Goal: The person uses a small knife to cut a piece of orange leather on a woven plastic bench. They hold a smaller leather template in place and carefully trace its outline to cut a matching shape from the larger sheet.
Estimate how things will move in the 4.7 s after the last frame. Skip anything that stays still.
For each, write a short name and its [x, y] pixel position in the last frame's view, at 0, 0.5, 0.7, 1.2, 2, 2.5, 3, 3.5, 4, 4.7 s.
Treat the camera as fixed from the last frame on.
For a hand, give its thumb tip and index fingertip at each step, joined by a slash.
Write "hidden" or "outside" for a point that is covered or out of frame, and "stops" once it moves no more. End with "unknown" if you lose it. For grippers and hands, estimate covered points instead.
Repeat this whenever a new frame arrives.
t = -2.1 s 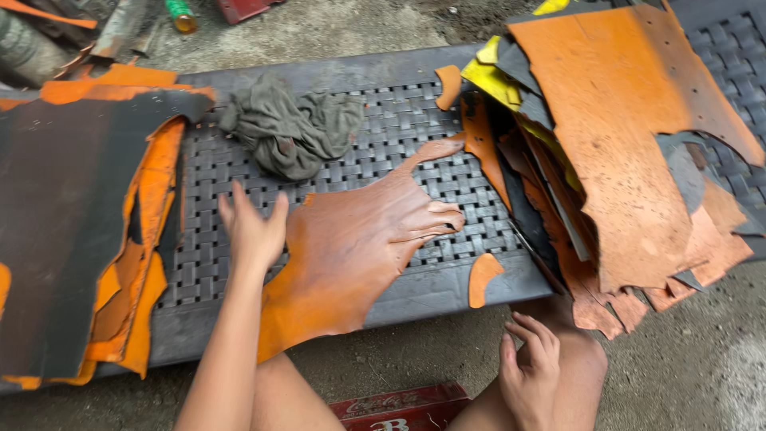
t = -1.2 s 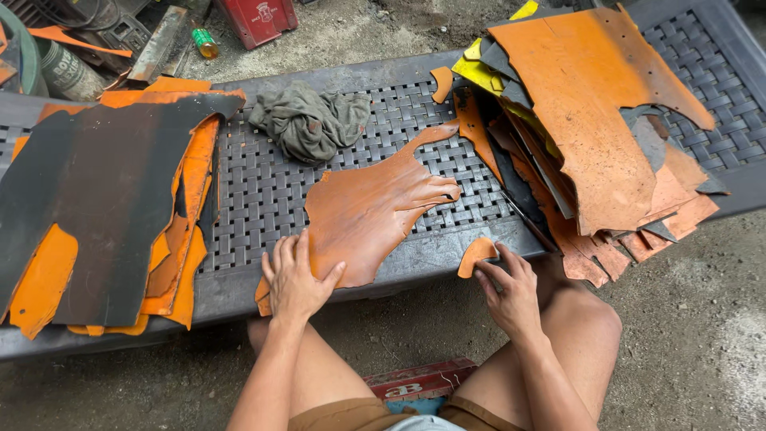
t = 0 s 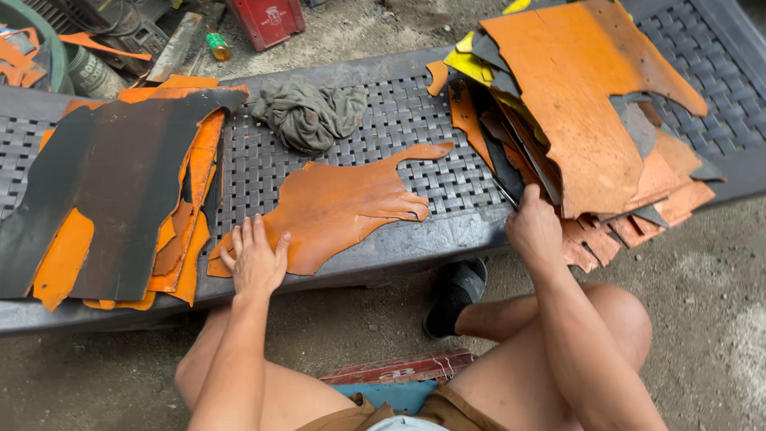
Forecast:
irregular tan-orange leather sheet: [339, 210] [338, 214] [352, 221] [378, 227] [383, 213] [383, 213] [383, 213] [383, 216] [371, 181] [372, 178]
small curved orange leather template: hidden hidden hidden hidden [375, 215] [363, 215] [355, 243] [326, 260] [356, 230] [334, 257]
small wooden-handled knife: [510, 199] [496, 205] [474, 204] [406, 189] [438, 166] [466, 168] [431, 184] [390, 248] [398, 240] [389, 235]
left hand: [288, 234]/[255, 217] [307, 231]/[260, 218] [322, 241]/[274, 225] [352, 229]/[317, 219] [375, 227]/[374, 227] [359, 243]/[350, 214] [335, 275]/[338, 234] [276, 281]/[254, 251] [299, 286]/[304, 253] [328, 278]/[323, 234]
right hand: [518, 213]/[527, 204] [498, 215]/[512, 211] [468, 212]/[481, 206] [404, 201]/[408, 189] [425, 157]/[427, 149] [445, 160]/[451, 141] [392, 182]/[402, 164] [352, 261]/[362, 242] [365, 244]/[367, 227] [351, 250]/[356, 231]

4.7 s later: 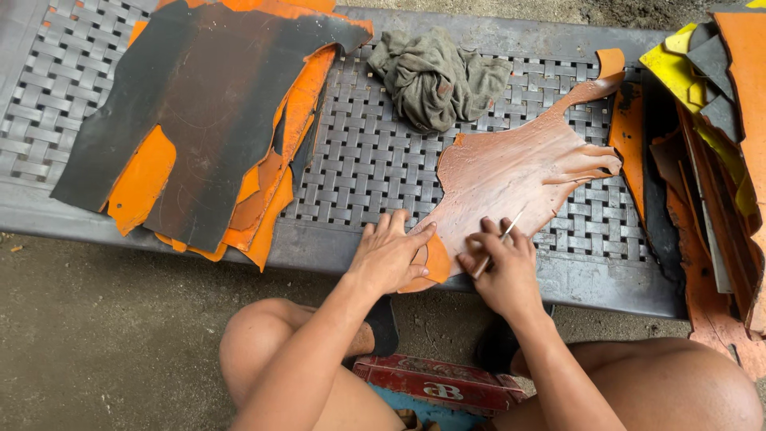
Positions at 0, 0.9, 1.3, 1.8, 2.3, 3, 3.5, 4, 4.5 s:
irregular tan-orange leather sheet: [509, 182] [504, 191] [509, 182] [496, 189] [512, 157] [510, 166] stops
small curved orange leather template: [437, 257] [426, 260] [422, 264] [424, 276] [486, 265] [478, 259] stops
small wooden-handled knife: [496, 247] [480, 256] [480, 250] [516, 241] [536, 233] [517, 265] stops
left hand: [426, 281]/[432, 229] [415, 278]/[428, 240] [408, 297]/[427, 245] [401, 299]/[418, 237] [468, 302]/[465, 227] [465, 283]/[476, 246] [470, 286]/[475, 250] [461, 285]/[470, 243] [460, 269]/[469, 247]
right hand: [460, 258]/[471, 238] [447, 278]/[455, 253] [458, 247]/[476, 224] [484, 242]/[503, 233] [504, 236]/[522, 219] [491, 270]/[491, 261] [488, 274]/[489, 262] stops

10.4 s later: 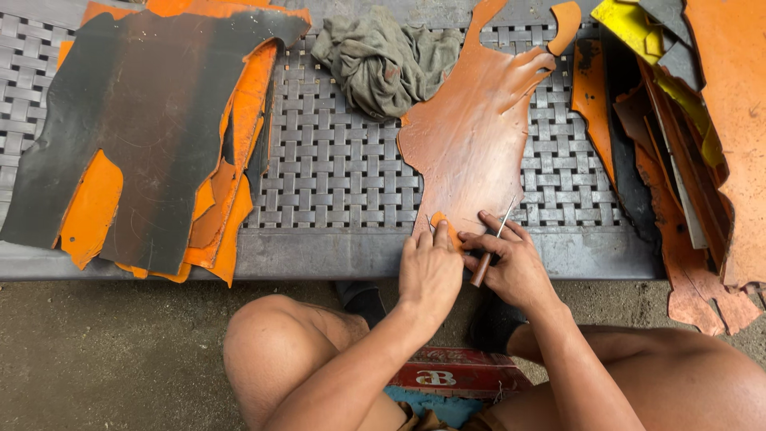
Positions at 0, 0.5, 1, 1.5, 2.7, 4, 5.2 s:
small curved orange leather template: [449, 233] [451, 229] [451, 251] stops
small wooden-handled knife: [491, 248] [507, 200] [496, 207] [493, 211] [479, 309] [433, 229] [430, 182]
left hand: [446, 260]/[442, 251] [453, 260]/[449, 263] [448, 259]/[443, 265] [446, 255]/[444, 254] [451, 246]/[447, 244] [472, 263]/[467, 261] [469, 267]/[460, 257]
right hand: [463, 263]/[466, 247] [488, 185]/[476, 194] [476, 195]/[459, 204] [471, 200]/[462, 211] [458, 281]/[450, 274] [413, 236]/[413, 246] [404, 195]/[418, 208]

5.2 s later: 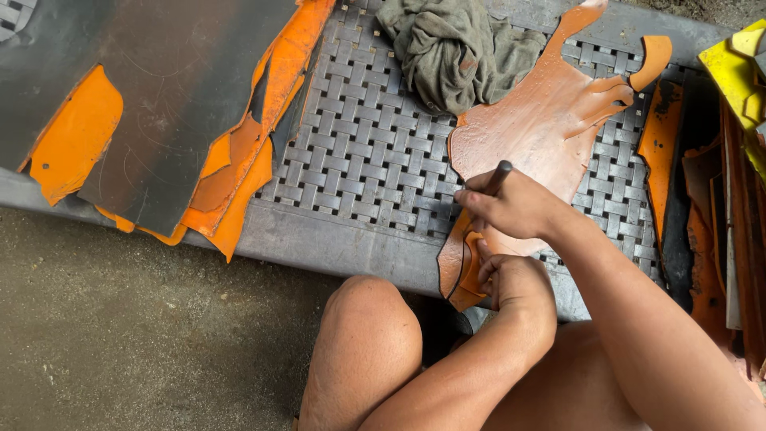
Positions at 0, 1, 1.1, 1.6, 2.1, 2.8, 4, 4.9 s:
irregular tan-orange leather sheet: [524, 150] [524, 150] [524, 150] [524, 150] [522, 165] [522, 180] [516, 164] [516, 164]
small curved orange leather template: [470, 261] [470, 261] [470, 261] [470, 261] [449, 275] [437, 252] [456, 235] [455, 239]
small wooden-handled knife: [491, 192] [485, 188] [496, 180] [601, 212] [543, 250] [577, 260] [491, 261] [494, 261]
left hand: [495, 287]/[487, 274] [491, 289]/[483, 267] [489, 292]/[483, 277] [489, 310]/[478, 302] [446, 312]/[445, 271] [414, 250]/[426, 247] [450, 263]/[444, 221] [449, 259]/[453, 229]
right hand: [458, 198]/[467, 215] [463, 192]/[469, 210] [473, 186]/[474, 201] [566, 201]/[571, 201] [526, 245]/[552, 229] [546, 249]/[559, 241] [465, 282]/[463, 244] [466, 277]/[469, 244]

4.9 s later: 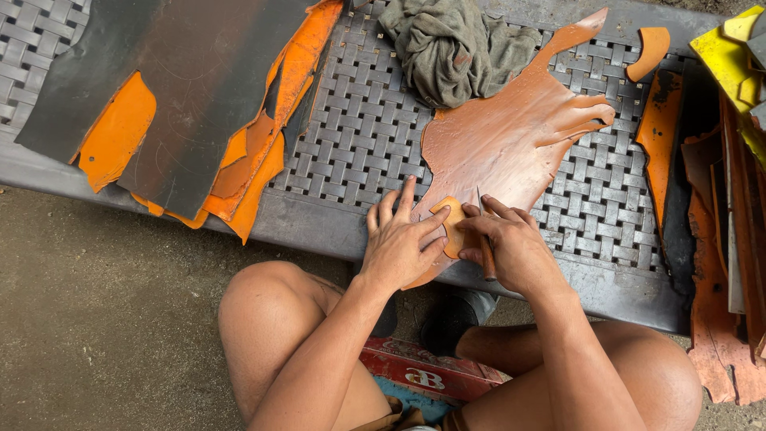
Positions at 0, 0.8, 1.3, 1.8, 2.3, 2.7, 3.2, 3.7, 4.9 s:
left hand: [445, 242]/[449, 215] [450, 254]/[437, 203] [451, 254]/[440, 205] [452, 254]/[438, 205] [451, 253]/[438, 209] [447, 245]/[438, 212] [449, 248]/[438, 211] [446, 236]/[439, 211] [435, 248]/[440, 222]

